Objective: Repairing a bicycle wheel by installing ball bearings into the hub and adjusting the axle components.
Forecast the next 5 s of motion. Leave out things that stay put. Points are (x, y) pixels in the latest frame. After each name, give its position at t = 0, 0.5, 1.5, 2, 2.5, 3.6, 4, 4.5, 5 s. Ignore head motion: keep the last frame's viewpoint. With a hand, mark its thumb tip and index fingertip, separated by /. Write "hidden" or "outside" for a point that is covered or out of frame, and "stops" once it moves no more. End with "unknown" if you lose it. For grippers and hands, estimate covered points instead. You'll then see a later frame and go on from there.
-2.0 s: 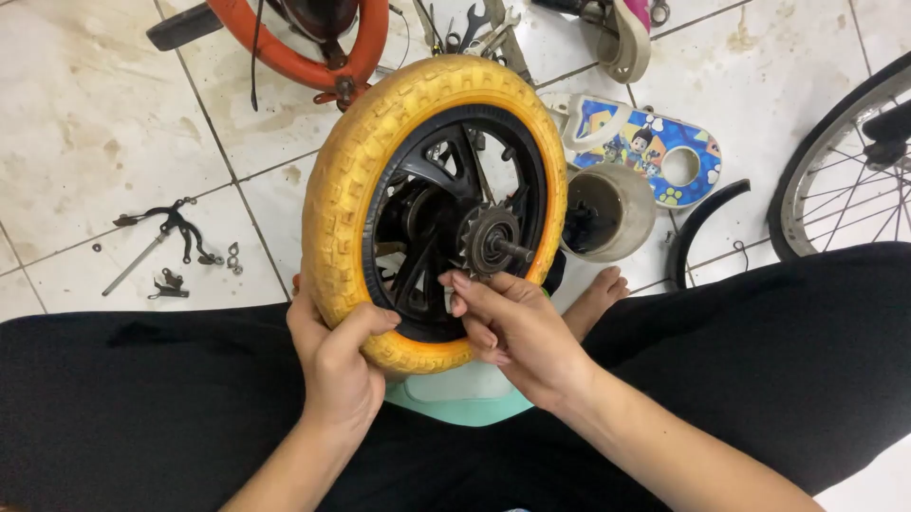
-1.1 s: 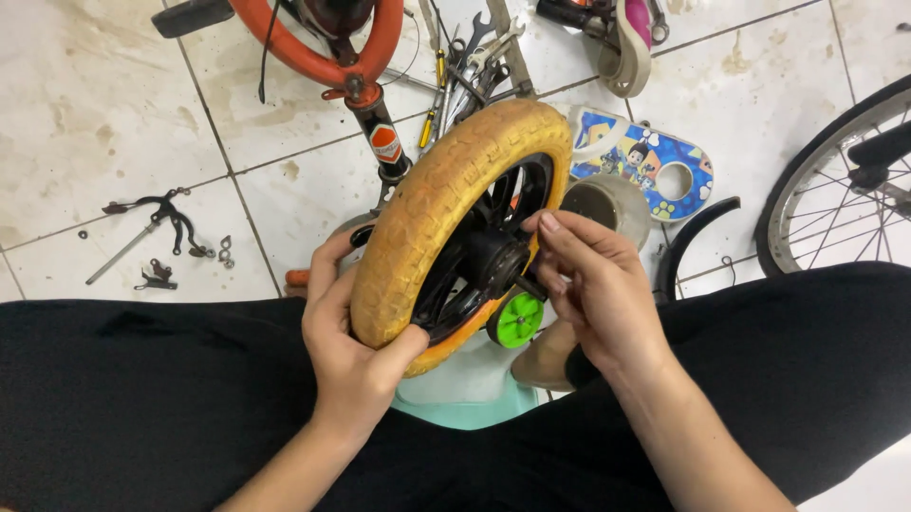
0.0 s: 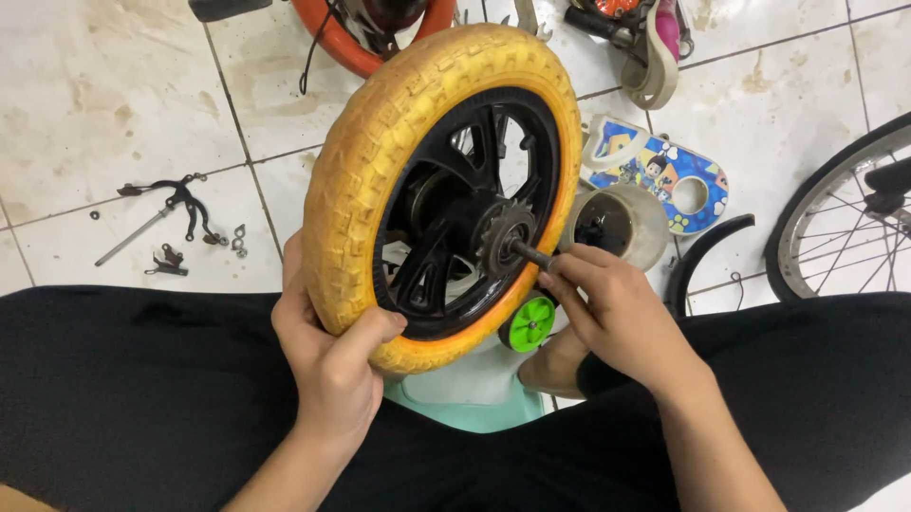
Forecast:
small bicycle wheel with yellow tire and black hub: (444, 201) (427, 203) (454, 222) (421, 210) (425, 215) (433, 250) (451, 234) (481, 238) (477, 232)
left hand: (385, 330)/(360, 236) (381, 316)/(343, 224) (394, 327)/(385, 247) (381, 304)/(354, 230) (380, 309)/(348, 233) (383, 336)/(359, 240) (402, 323)/(379, 219) (422, 313)/(409, 243) (429, 309)/(406, 235)
right hand: (549, 285)/(545, 287) (490, 374)/(492, 375) (567, 230)/(570, 217) (513, 378)/(532, 392) (495, 303)/(500, 308) (681, 227)/(682, 235) (685, 235)/(669, 226) (529, 327)/(544, 334) (498, 296)/(469, 297)

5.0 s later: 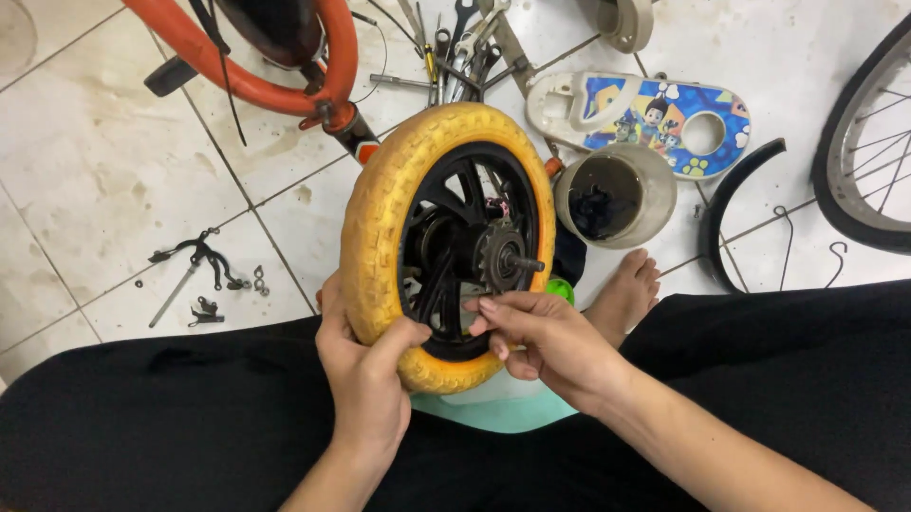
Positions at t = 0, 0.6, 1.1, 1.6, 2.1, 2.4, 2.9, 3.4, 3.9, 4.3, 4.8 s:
small bicycle wheel with yellow tire and black hub: (450, 249) (420, 248) (441, 255) (445, 256) (458, 265) (446, 264) (437, 265) (432, 265) (443, 266) (447, 266) (440, 254)
left hand: (414, 334)/(386, 266) (382, 338)/(356, 282) (405, 338)/(380, 278) (408, 335)/(382, 271) (426, 341)/(397, 271) (422, 329)/(390, 267) (418, 327)/(393, 279) (421, 325)/(394, 277) (435, 331)/(407, 282) (434, 336)/(407, 280) (404, 339)/(378, 259)
right hand: (490, 304)/(465, 309) (538, 270)/(515, 280) (588, 253)/(573, 253) (697, 234)/(710, 215) (640, 216)/(656, 185) (496, 309)/(481, 276) (490, 304)/(471, 287) (479, 294)/(480, 283) (491, 249)/(493, 237) (535, 208)/(536, 212) (568, 211)/(571, 210)

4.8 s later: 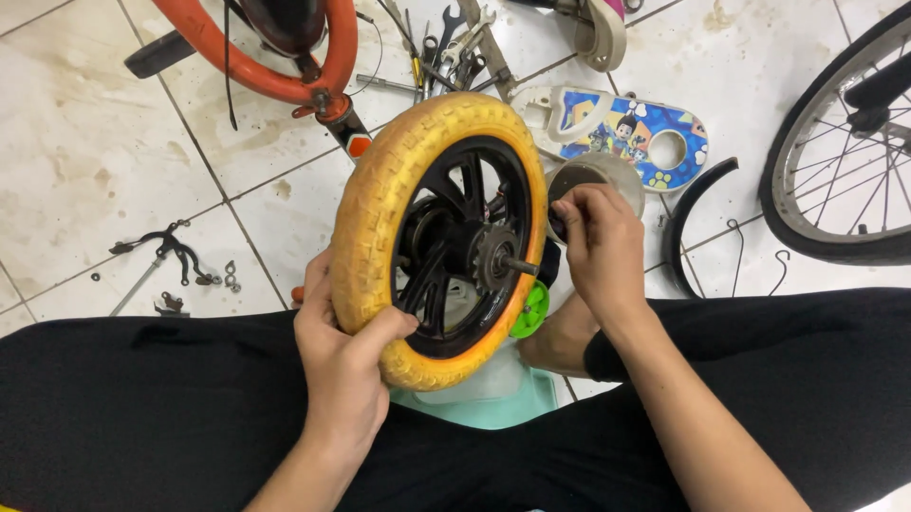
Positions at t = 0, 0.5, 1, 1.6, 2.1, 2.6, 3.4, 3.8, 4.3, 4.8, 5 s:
small bicycle wheel with yellow tire and black hub: (441, 242) (427, 238) (427, 240) (455, 255) (458, 248) (461, 248) (471, 250) (464, 247) (453, 237) (454, 226) (452, 225)
left hand: (402, 326)/(375, 244) (390, 319)/(357, 252) (394, 316)/(374, 257) (427, 330)/(413, 269) (421, 325)/(408, 267) (439, 323)/(416, 262) (451, 319)/(419, 269) (445, 323)/(412, 268) (446, 314)/(402, 256) (435, 327)/(381, 248) (430, 329)/(392, 251)
right hand: (562, 208)/(566, 207) (502, 368)/(500, 371) (490, 396)/(499, 412) (509, 273)/(513, 276) (535, 234)/(533, 218) (532, 321)/(518, 260) (582, 290)/(561, 261) (533, 285)/(528, 294) (480, 326)/(477, 338) (479, 339)/(465, 347) (498, 325)/(484, 321)

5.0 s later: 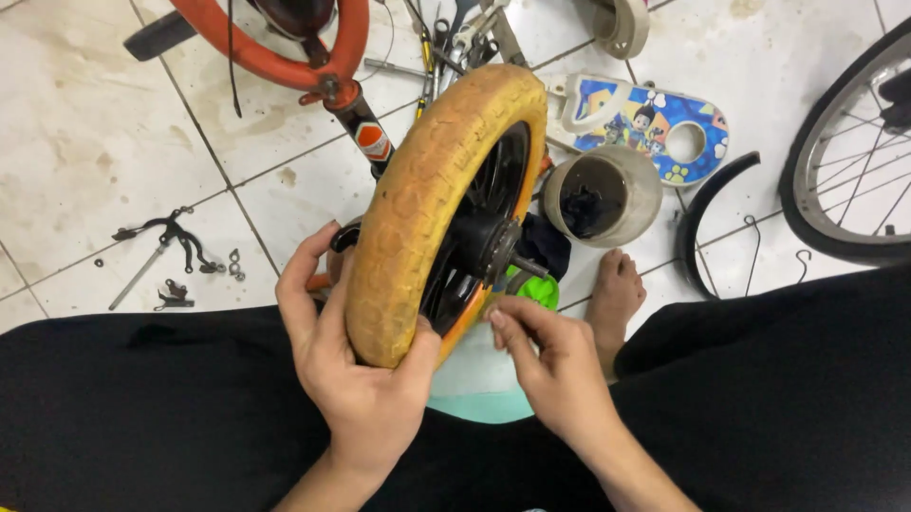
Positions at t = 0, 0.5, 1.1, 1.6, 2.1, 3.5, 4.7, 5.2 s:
small bicycle wheel with yellow tire and black hub: (444, 219) (448, 229) (476, 232) (480, 236) (492, 243) (489, 240) (488, 250) (486, 256)
left hand: (422, 329)/(380, 247) (421, 327)/(386, 246) (440, 336)/(406, 246) (455, 338)/(419, 274) (457, 341)/(431, 277) (452, 336)/(422, 278) (446, 346)/(428, 281) (444, 350)/(432, 284)
right hand: (497, 323)/(483, 318) (499, 326)/(488, 314) (541, 350)/(527, 335) (505, 347)/(480, 366) (561, 241)/(538, 262) (491, 306)/(528, 252) (539, 244)/(531, 248) (528, 244)/(534, 252)

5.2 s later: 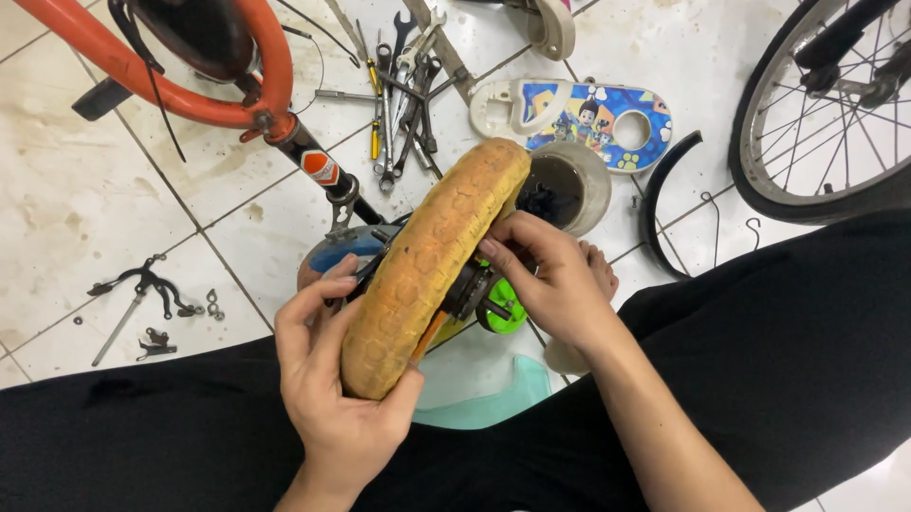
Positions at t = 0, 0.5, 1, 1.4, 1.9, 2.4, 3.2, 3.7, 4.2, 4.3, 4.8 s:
small bicycle wheel with yellow tire and black hub: (436, 269) (436, 267) (432, 265) (427, 262) (450, 264) (467, 224) (472, 225) (452, 219) (428, 225) (432, 222) (424, 228)
left hand: (404, 363)/(383, 301) (407, 354)/(384, 292) (398, 342)/(368, 277) (397, 343)/(374, 267) (407, 308)/(402, 229) (404, 282)/(413, 207) (412, 297)/(430, 232) (410, 294)/(416, 239) (392, 321)/(398, 277) (394, 314)/(404, 274) (399, 311)/(403, 275)
right hand: (484, 252)/(491, 259) (500, 257)/(474, 251) (502, 246)/(477, 250) (486, 242)/(484, 257) (501, 233)/(499, 245) (504, 222)/(500, 235) (503, 221)/(510, 238) (510, 212)/(505, 220) (531, 249)/(540, 291) (524, 248)/(540, 296) (468, 285)/(455, 300)

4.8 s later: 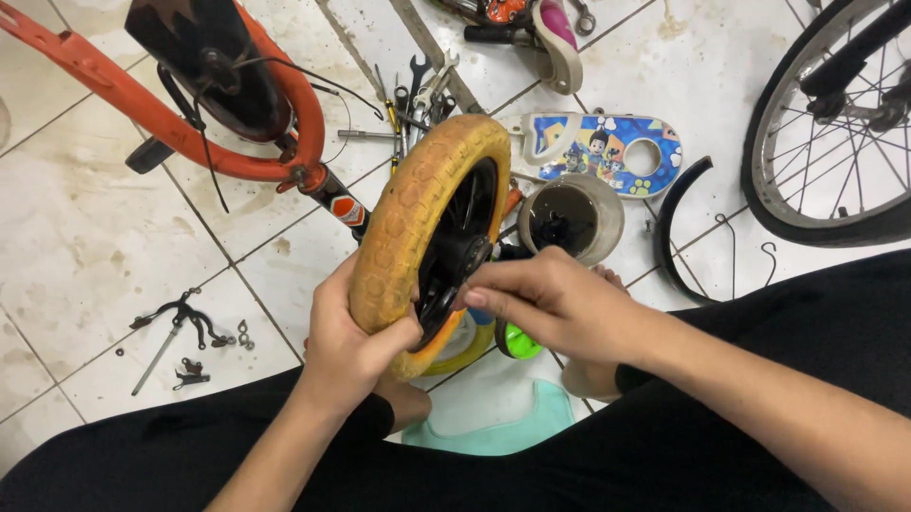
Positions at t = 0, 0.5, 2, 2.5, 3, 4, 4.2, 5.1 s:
small bicycle wheel with yellow tire and black hub: (430, 245) (409, 246) (448, 244) (439, 238) (415, 225) (405, 270) (428, 272) (444, 245)
left hand: (409, 324)/(412, 290) (400, 316)/(392, 279) (442, 342)/(435, 265) (442, 334)/(433, 268) (435, 332)/(407, 261) (386, 351)/(390, 265) (410, 356)/(410, 323) (449, 347)/(426, 276)
right hand: (472, 297)/(461, 311) (457, 339)/(463, 342) (543, 175)/(524, 197) (507, 251)/(504, 293) (454, 324)/(454, 351) (530, 218)/(532, 208) (516, 218)/(516, 213) (513, 339)/(498, 376)

